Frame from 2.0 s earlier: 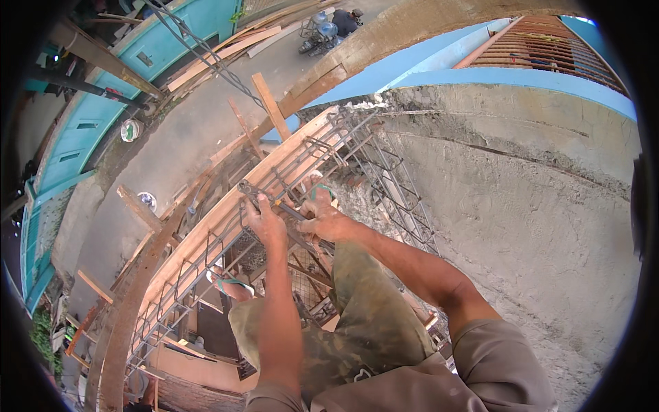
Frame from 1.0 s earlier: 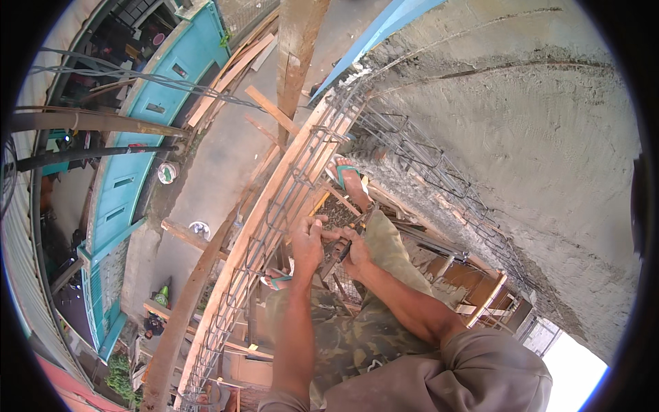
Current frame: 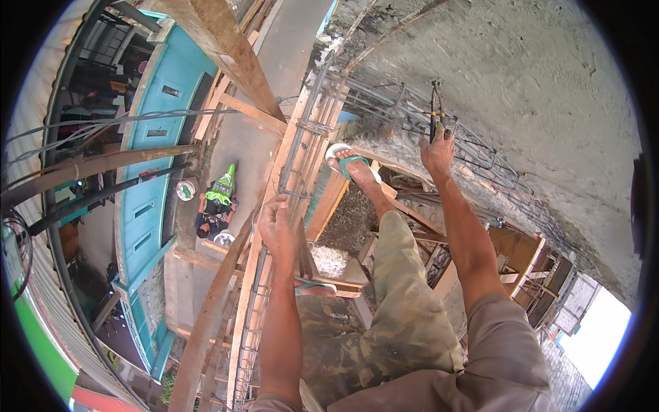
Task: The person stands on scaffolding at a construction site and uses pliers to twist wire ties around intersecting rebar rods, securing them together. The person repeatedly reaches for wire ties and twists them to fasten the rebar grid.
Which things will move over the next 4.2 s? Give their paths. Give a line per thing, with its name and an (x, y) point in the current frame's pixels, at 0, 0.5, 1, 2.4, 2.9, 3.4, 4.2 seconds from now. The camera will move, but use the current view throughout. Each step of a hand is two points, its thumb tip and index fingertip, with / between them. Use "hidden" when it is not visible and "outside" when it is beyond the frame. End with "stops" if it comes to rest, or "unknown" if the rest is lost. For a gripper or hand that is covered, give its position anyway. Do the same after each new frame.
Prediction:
black long-handled pliers: (437, 111) (427, 124) stops
left hand: (282, 206)/(287, 205) (296, 144)/(298, 147) (306, 95)/(307, 100) (320, 88)/(306, 80) (329, 82)/(309, 78) (320, 89)/(321, 88) (319, 71)/(320, 73)
right hand: (427, 142)/(443, 126) (297, 174)/(290, 172) (320, 154)/(320, 151) (342, 63)/(341, 70) (336, 65)/(331, 68) (331, 69)/(325, 69) (337, 67)/(327, 65)

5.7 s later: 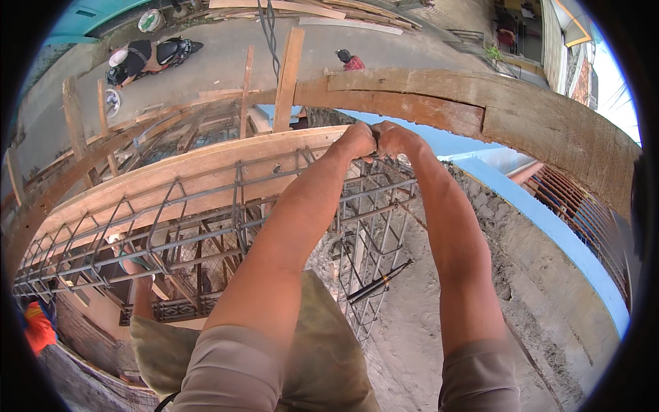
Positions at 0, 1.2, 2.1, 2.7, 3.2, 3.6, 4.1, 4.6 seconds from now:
left hand: (377, 146)/(376, 146) (376, 117)/(377, 119) (408, 117)/(404, 102) (416, 124)/(407, 107) (297, 209)/(270, 170) (270, 230)/(240, 202) (262, 222)/(237, 189) (262, 221)/(236, 195)
right hand: (383, 155)/(375, 145) (388, 151)/(386, 138) (377, 164)/(357, 160) (376, 160)/(366, 155) (387, 154)/(385, 145) (383, 144)/(386, 145) (356, 157)/(357, 153) (369, 281)/(381, 285)

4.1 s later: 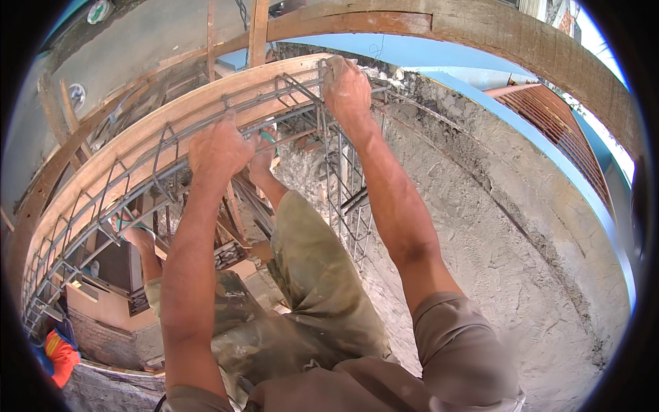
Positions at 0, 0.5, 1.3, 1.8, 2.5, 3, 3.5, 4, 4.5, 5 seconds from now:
black long-handled pliers: (355, 199) (367, 191) (371, 199) (361, 54) (355, 52) (357, 54) (372, 65) (367, 63) (394, 74) (389, 68)
left hand: (255, 137)/(227, 114) (255, 136)/(227, 121) (256, 137)/(237, 124) (258, 137)/(237, 126) (252, 135)/(235, 121) (242, 136)/(236, 129) (245, 136)/(240, 129) (246, 138)/(245, 136) (259, 134)/(255, 132) (262, 126)/(258, 124)
right hand: (331, 73)/(331, 70) (358, 194)/(370, 198) (378, 209)/(376, 195) (395, 67)/(380, 45) (389, 49)/(369, 36) (387, 51)/(379, 43) (397, 67)/(396, 65) (392, 59)/(386, 47) (411, 84)/(401, 70) (394, 59)/(406, 58)

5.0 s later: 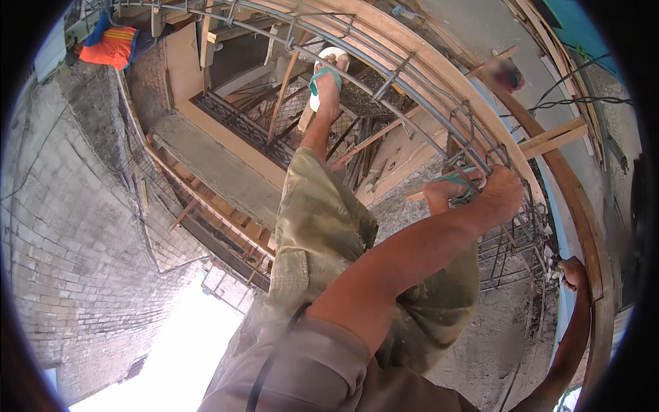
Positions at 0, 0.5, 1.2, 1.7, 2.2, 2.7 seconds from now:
black long-handled pliers: (556, 266) (562, 276) (563, 275) (570, 276) (569, 278) (571, 271)
left hand: (507, 204)/(505, 198) (538, 213)/(547, 188) (554, 272)/(566, 256) (560, 274)/(574, 259) (559, 277)/(567, 270) (563, 271)/(572, 261)
right hand: (560, 263)/(563, 271) (566, 261)/(566, 268) (575, 265)/(584, 263) (571, 279)/(587, 262) (570, 285)/(584, 268) (570, 276)/(583, 256)

